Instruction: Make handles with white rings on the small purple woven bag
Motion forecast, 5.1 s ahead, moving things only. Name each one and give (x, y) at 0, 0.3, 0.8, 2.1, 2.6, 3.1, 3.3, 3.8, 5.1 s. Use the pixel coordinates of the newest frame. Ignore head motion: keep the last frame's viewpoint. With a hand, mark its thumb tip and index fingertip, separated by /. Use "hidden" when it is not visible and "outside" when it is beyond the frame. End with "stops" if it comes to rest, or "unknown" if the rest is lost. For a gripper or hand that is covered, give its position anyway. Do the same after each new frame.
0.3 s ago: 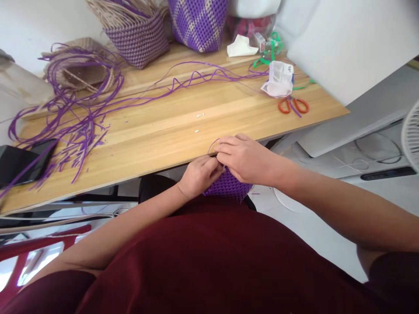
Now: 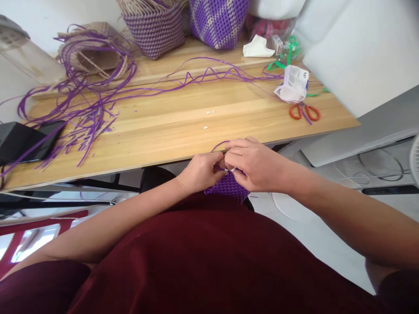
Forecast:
small purple woven bag: (227, 185) (217, 183) (221, 183) (216, 182) (220, 171) (227, 181) (227, 181) (210, 183) (225, 180)
white plastic ring: (230, 170) (220, 175) (206, 183) (216, 160) hidden hidden hidden hidden (220, 160)
left hand: (223, 170)/(223, 170) (219, 173)/(219, 179) (217, 173)/(217, 175) (214, 173)/(213, 173) (220, 169)/(217, 173) (216, 167)/(221, 160) (215, 167)/(216, 165) (211, 171)/(210, 174) (215, 165)/(214, 162)
right hand: (236, 168)/(230, 170) (229, 174)/(226, 177) (223, 166)/(216, 167) (218, 176)/(214, 177) (213, 190)/(204, 193) (223, 164)/(220, 168) (221, 161)/(221, 167) (220, 176)/(217, 177) (224, 157)/(218, 157)

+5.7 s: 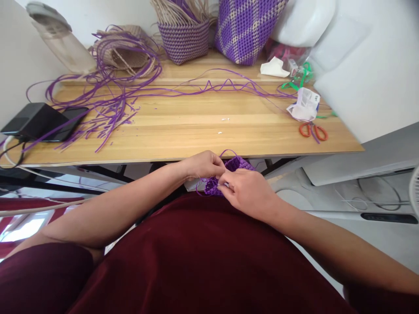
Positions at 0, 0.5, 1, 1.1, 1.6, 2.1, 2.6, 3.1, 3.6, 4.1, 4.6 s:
small purple woven bag: (223, 179) (233, 185) (232, 184) (231, 184) (220, 181) (225, 183) (234, 184) (234, 182) (229, 184) (240, 191) (237, 190)
white plastic ring: (227, 184) (228, 175) (230, 165) (231, 166) (231, 184) (220, 178) (224, 179) (230, 173) (236, 166) (249, 178) (247, 183)
left hand: (227, 174)/(225, 178) (227, 170)/(228, 170) (226, 166)/(225, 166) (225, 167)/(224, 167) (222, 173)/(225, 177) (221, 173)/(226, 173) (223, 174)/(226, 175) (225, 174)/(225, 175) (227, 169)/(226, 174) (232, 176)/(234, 183) (233, 177)/(233, 184)
right hand: (222, 186)/(224, 188) (231, 168)/(225, 172) (237, 161)/(230, 162) (238, 164)/(231, 164) (231, 186)/(226, 186) (231, 180)/(226, 180) (232, 169)/(221, 174) (232, 170)/(229, 173) (235, 166)/(235, 172) (245, 179)/(247, 186) (246, 178)/(245, 183)

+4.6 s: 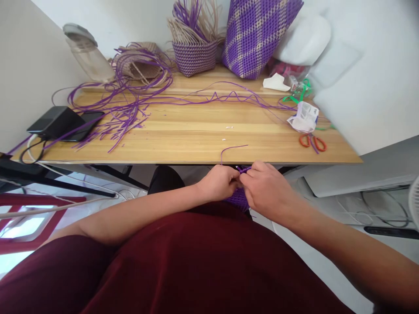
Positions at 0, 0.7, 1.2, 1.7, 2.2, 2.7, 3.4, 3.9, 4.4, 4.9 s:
small purple woven bag: (238, 194) (231, 192) (231, 192) (234, 188) (223, 196) (208, 195) (180, 193) (184, 192) (189, 191) (195, 191)
white plastic ring: (248, 188) (246, 195) (247, 190) (249, 183) (223, 176) (238, 202) (191, 172) (198, 173) (199, 168) (208, 173)
left hand: (235, 182)/(235, 188) (239, 173)/(242, 178) (233, 171)/(231, 174) (229, 155)/(231, 155) (220, 153)/(219, 154) (208, 167)/(212, 168) (185, 171)/(196, 179) (190, 176)/(199, 175) (192, 177)/(202, 169) (198, 177)/(198, 180)
right hand: (247, 183)/(247, 188) (240, 188)/(242, 190) (248, 195)/(251, 198) (255, 171)/(255, 173) (218, 159)/(224, 165) (220, 189)/(227, 192) (185, 154)/(204, 158) (197, 152)/(211, 160) (198, 146)/(211, 154) (208, 151)/(219, 155)

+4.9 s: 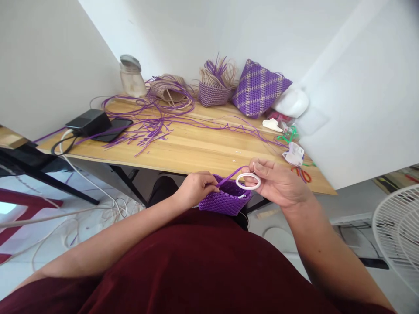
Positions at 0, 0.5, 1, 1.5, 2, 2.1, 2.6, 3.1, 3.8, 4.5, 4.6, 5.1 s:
small purple woven bag: (225, 197) (229, 201) (233, 200) (236, 200) (233, 201) (232, 200) (232, 202) (238, 204) (238, 202) (235, 200) (235, 199) (231, 195)
white plastic ring: (248, 181) (252, 182) (255, 184) (254, 182) (243, 195) (241, 190) (242, 189) (245, 185) (251, 172) (256, 175) stops
left hand: (219, 188)/(219, 190) (221, 192)/(224, 188) (225, 196)/(224, 194) (229, 190)/(229, 189) (223, 191)/(225, 192) (223, 190)/(226, 188) (226, 187)/(230, 185) (232, 190)/(236, 187) (228, 182)/(230, 186) (228, 182)/(227, 187) (228, 183)/(227, 187) (222, 181)/(222, 184)
right hand: (253, 166)/(255, 170) (256, 167)/(256, 172) (260, 169)/(262, 174) (257, 168)/(260, 171) (242, 178)/(246, 184) (242, 176)/(246, 183) (244, 173)/(247, 180) (250, 168)/(252, 175) (257, 155)/(260, 162) (263, 159)/(265, 163) stops

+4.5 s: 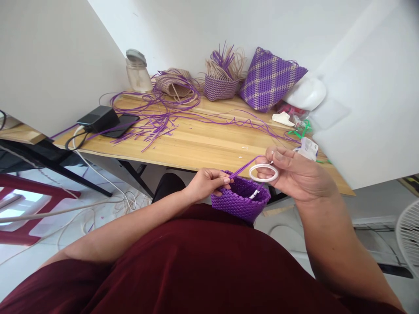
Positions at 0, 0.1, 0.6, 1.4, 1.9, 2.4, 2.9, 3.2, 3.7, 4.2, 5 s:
small purple woven bag: (240, 198) (240, 197) (236, 193) (219, 187) (220, 188) (218, 188) stops
white plastic ring: (263, 173) (263, 173) (263, 172) (234, 186) (228, 187) (224, 187) (237, 203) (234, 206) (230, 196) (224, 202) (237, 215)
left hand: (234, 179)/(232, 184) (233, 180)/(232, 184) (228, 178)/(228, 181) (226, 168)/(228, 171) (226, 174)/(229, 178) (221, 174)/(225, 178) (220, 176)/(224, 178) (220, 178)/(225, 181) stops
right hand: (272, 155)/(274, 159) (271, 156)/(273, 160) (272, 156)/(274, 161) (233, 171)/(236, 174) (231, 172)/(232, 170) (232, 176)/(231, 177) (226, 180)/(234, 189) (224, 183)/(233, 195) (230, 194)/(233, 192) (241, 177)/(230, 189) (230, 197)/(229, 195)

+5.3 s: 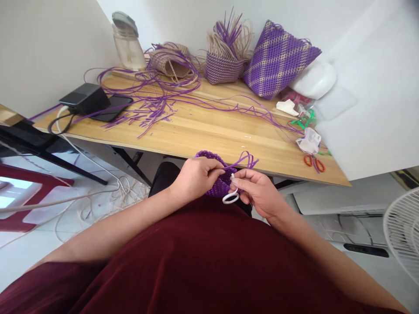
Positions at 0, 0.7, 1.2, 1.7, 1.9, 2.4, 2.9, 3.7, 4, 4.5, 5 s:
white plastic ring: (231, 198) (231, 194) (226, 196) (225, 188) (225, 190) (224, 190) (226, 183) (233, 174) (229, 179) (224, 184) (238, 165)
right hand: (232, 179)/(234, 181) (230, 176)/(229, 171) (234, 170)/(230, 170) (240, 172)/(233, 169) (242, 179)/(236, 175) (232, 168)/(227, 169) (231, 170)/(228, 172) (232, 173)/(234, 182) (234, 174)/(239, 184) (241, 180)/(238, 169) (236, 161)/(232, 162)

